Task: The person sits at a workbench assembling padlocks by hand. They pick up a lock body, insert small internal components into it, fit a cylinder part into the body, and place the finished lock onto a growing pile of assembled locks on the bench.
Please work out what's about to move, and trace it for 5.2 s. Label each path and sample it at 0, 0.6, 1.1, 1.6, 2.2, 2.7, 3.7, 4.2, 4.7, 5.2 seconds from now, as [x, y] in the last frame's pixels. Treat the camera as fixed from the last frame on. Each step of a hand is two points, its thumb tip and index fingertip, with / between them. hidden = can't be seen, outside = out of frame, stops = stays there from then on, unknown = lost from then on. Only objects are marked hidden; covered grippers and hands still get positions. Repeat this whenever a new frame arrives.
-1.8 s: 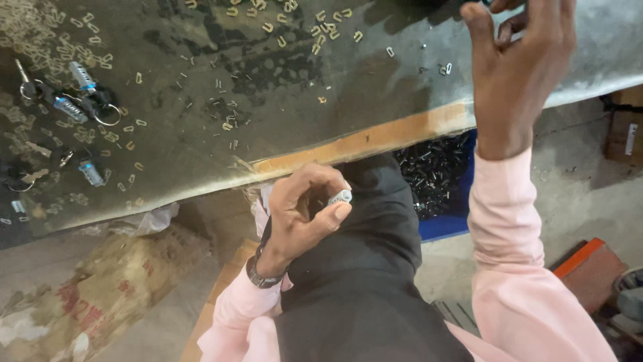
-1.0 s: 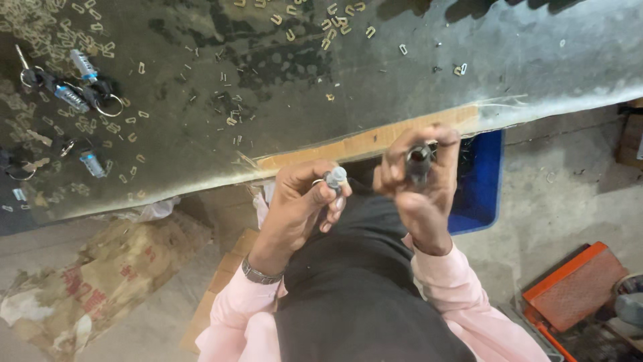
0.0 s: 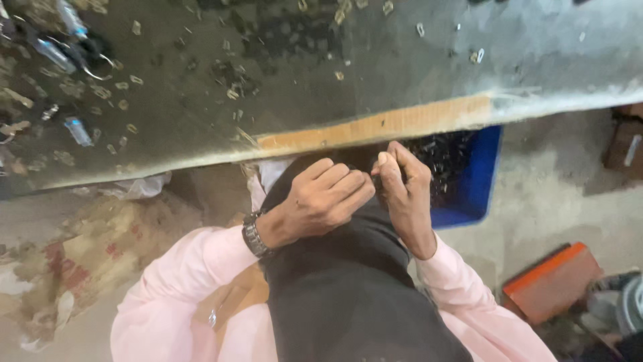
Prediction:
silver and blue lock cylinder with keys: [382, 181] [391, 185] [428, 178] hidden hidden hidden hidden hidden hidden hidden
black tubular lock body: [380, 184] [398, 185] [448, 182] hidden hidden hidden hidden hidden hidden hidden
silver and blue lock cylinder with keys: [72, 20] [72, 20] [72, 20] [94, 15] [398, 146] [423, 171] [372, 164] [366, 175] [331, 158] [341, 169]
small brass U-shaped clip: hidden hidden hidden hidden hidden [326, 146] [371, 164] hidden hidden hidden
left hand: [352, 195]/[364, 183] [383, 192]/[382, 184] [324, 170]/[317, 150] [117, 52]/[88, 46] [324, 69]/[293, 14] [326, 162]/[327, 144] [364, 168]/[364, 160] [367, 183]/[365, 164] [341, 168]/[336, 148] [328, 171]/[341, 165]
right hand: [381, 152]/[382, 173] [401, 154]/[400, 177] [457, 160]/[448, 169] [399, 190]/[395, 162] [415, 155]/[389, 145] [411, 176]/[413, 159] [377, 176]/[377, 167] [428, 142]/[435, 111] outside [449, 160]/[414, 145]

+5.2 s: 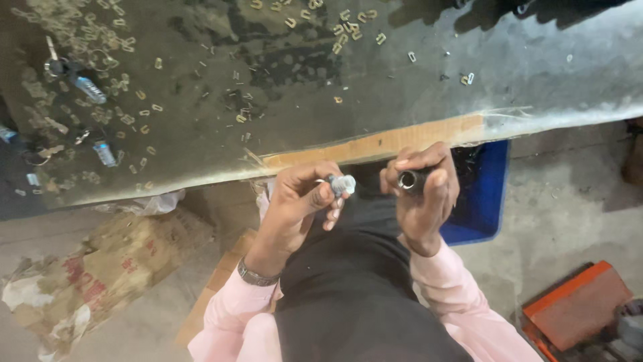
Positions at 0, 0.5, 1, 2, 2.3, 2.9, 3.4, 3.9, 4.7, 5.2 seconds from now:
silver and blue lock cylinder with keys: [342, 186] [376, 198] [434, 207] hidden hidden hidden hidden hidden hidden hidden
black tubular lock body: [410, 181] [392, 198] [456, 211] hidden hidden hidden hidden hidden hidden hidden
silver and blue lock cylinder with keys: [89, 89] [89, 89] [89, 89] [372, 185] [402, 181] [408, 172] [386, 172] [381, 178] [386, 182] [389, 178]
small brass U-shaped clip: hidden hidden hidden hidden [334, 50] [338, 113] [341, 161] [361, 175] [364, 179] [374, 178]
left hand: [329, 189]/[342, 182] [356, 203]/[357, 197] [312, 200]/[304, 167] [332, 141]/[312, 110] [366, 129]/[337, 55] [357, 170]/[353, 127] [333, 168]/[334, 153] [352, 176]/[353, 165] [355, 181]/[354, 171] [364, 183]/[361, 173]
right hand: [443, 177]/[412, 163] [401, 172]/[398, 186] [465, 178]/[449, 189] [350, 187]/[347, 183] [409, 186]/[384, 187] [419, 176]/[391, 173] [393, 181]/[387, 168] [386, 191]/[382, 174] [386, 204]/[390, 180] [397, 185]/[386, 179]

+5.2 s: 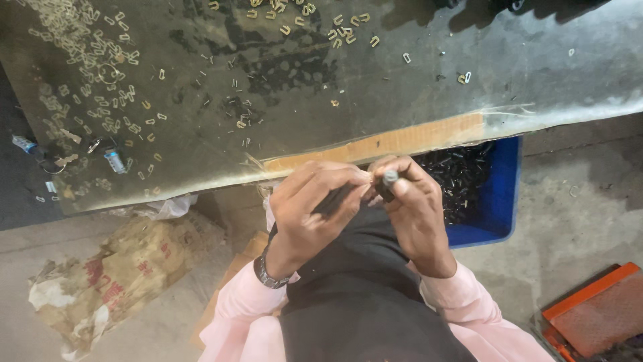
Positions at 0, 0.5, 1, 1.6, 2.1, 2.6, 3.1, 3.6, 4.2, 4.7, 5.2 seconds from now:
silver and blue lock cylinder with keys: [390, 179] [382, 180] [383, 187] [341, 196] [340, 173] [366, 186] [384, 200] [395, 188] [401, 182] [400, 178] [395, 175]
black tubular lock body: hidden hidden hidden hidden [506, 118] [404, 189] [405, 199] [409, 185] [416, 181] [415, 179] [409, 174]
small brass U-shaped clip: [371, 179] [375, 179] hidden hidden [346, 174] [378, 186] hidden hidden hidden hidden hidden
left hand: [362, 184]/[357, 175] [367, 184]/[365, 176] [374, 191]/[371, 169] [351, 201]/[346, 182] [326, 186]/[343, 155] [353, 193]/[355, 185] [364, 208]/[358, 207] [383, 201]/[379, 199] [388, 193]/[397, 207] [387, 191]/[395, 208] [380, 186]/[391, 204]
right hand: [396, 185]/[386, 179] [394, 189]/[384, 186] [382, 198]/[389, 191] [543, 9]/[558, 17] [507, 130]/[527, 110] [434, 172]/[409, 176] [419, 178]/[406, 186] [420, 162]/[412, 176] [440, 156]/[424, 176] [435, 152]/[421, 176] [426, 142]/[415, 170]

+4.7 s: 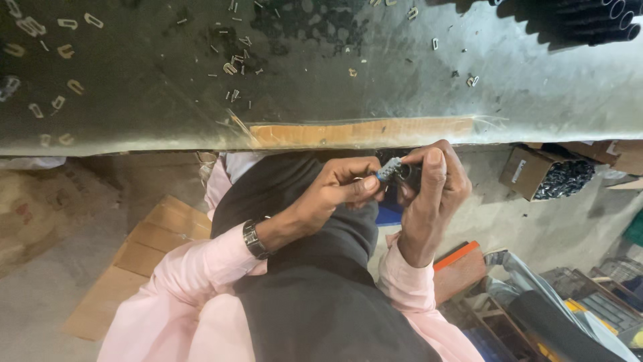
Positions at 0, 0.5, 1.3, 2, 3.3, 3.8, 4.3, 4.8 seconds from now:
silver and blue lock cylinder with keys: [388, 169] [385, 165] [385, 148] [426, 184] [385, 204] [379, 208] [368, 211] [346, 189]
black tubular lock body: [408, 173] [406, 168] [408, 142] [446, 173] [403, 200] [393, 198] [396, 196] [388, 197]
small brass U-shaped clip: hidden hidden [393, 137] hidden hidden hidden hidden [356, 190]
left hand: [376, 180]/[374, 197] [370, 174]/[373, 193] [368, 159]/[378, 183] [392, 203]/[386, 197] [393, 216]/[411, 212] [380, 219]/[394, 192] [355, 222]/[355, 221] [336, 195]/[341, 203]
right hand: [441, 151]/[410, 170] [440, 141]/[405, 164] [443, 128]/[410, 129] [429, 202]/[418, 180] [381, 231]/[379, 206] [360, 232]/[373, 202] [361, 230]/[368, 202] [413, 174]/[393, 180]

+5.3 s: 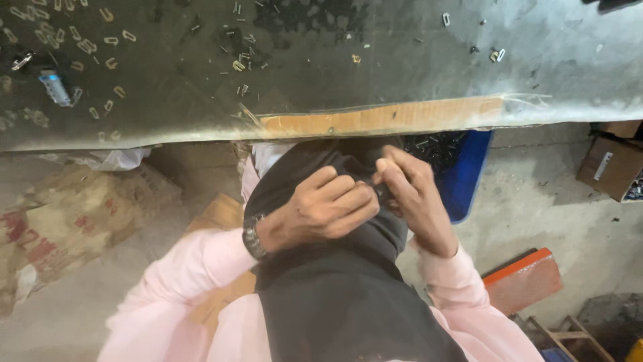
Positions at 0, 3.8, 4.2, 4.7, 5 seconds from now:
silver and blue lock cylinder with keys: hidden hidden hidden [407, 184] [426, 164]
left hand: [364, 199]/[368, 194] outside [408, 71]/[406, 9] [363, 146]/[369, 95] [340, 139]/[346, 131]
right hand: [381, 168]/[383, 189] [352, 171]/[367, 122] [374, 146]/[355, 145] [399, 180]/[420, 147] [410, 161]/[421, 161]

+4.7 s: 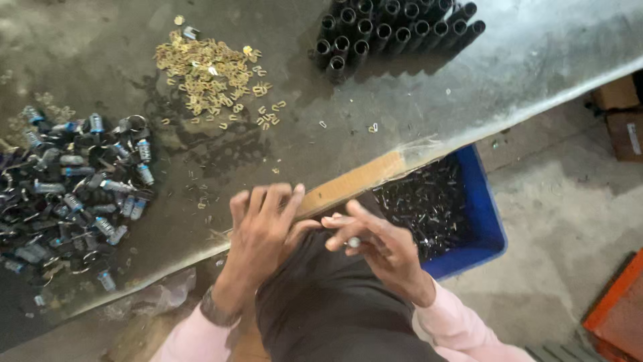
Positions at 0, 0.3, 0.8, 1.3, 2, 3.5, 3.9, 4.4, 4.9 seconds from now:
silver and blue lock cylinder with keys: [354, 242] [356, 222] [337, 229] [332, 216] [329, 232] [288, 246] [289, 233] [322, 249] [395, 234]
black tubular lock body: hidden hidden hidden hidden hidden hidden [348, 221] [339, 245] [416, 232]
small brass U-shaped clip: hidden hidden [304, 227] [313, 232] [316, 234] hidden [296, 231] hidden hidden
left hand: [313, 224]/[299, 188] [289, 227]/[287, 220] [300, 231]/[297, 224] [308, 231]/[302, 229] [310, 241]/[305, 231] [300, 250]/[295, 230] [281, 247]/[291, 234] [306, 262]/[303, 256] [217, 238]/[219, 232]
right hand: [352, 241]/[344, 211] [347, 223]/[348, 221] [330, 232]/[327, 227] [334, 225]/[331, 214] [336, 242]/[335, 227] [348, 83]/[377, 89] [351, 233]/[352, 208] [342, 227]/[346, 229] [418, 200]/[413, 218]

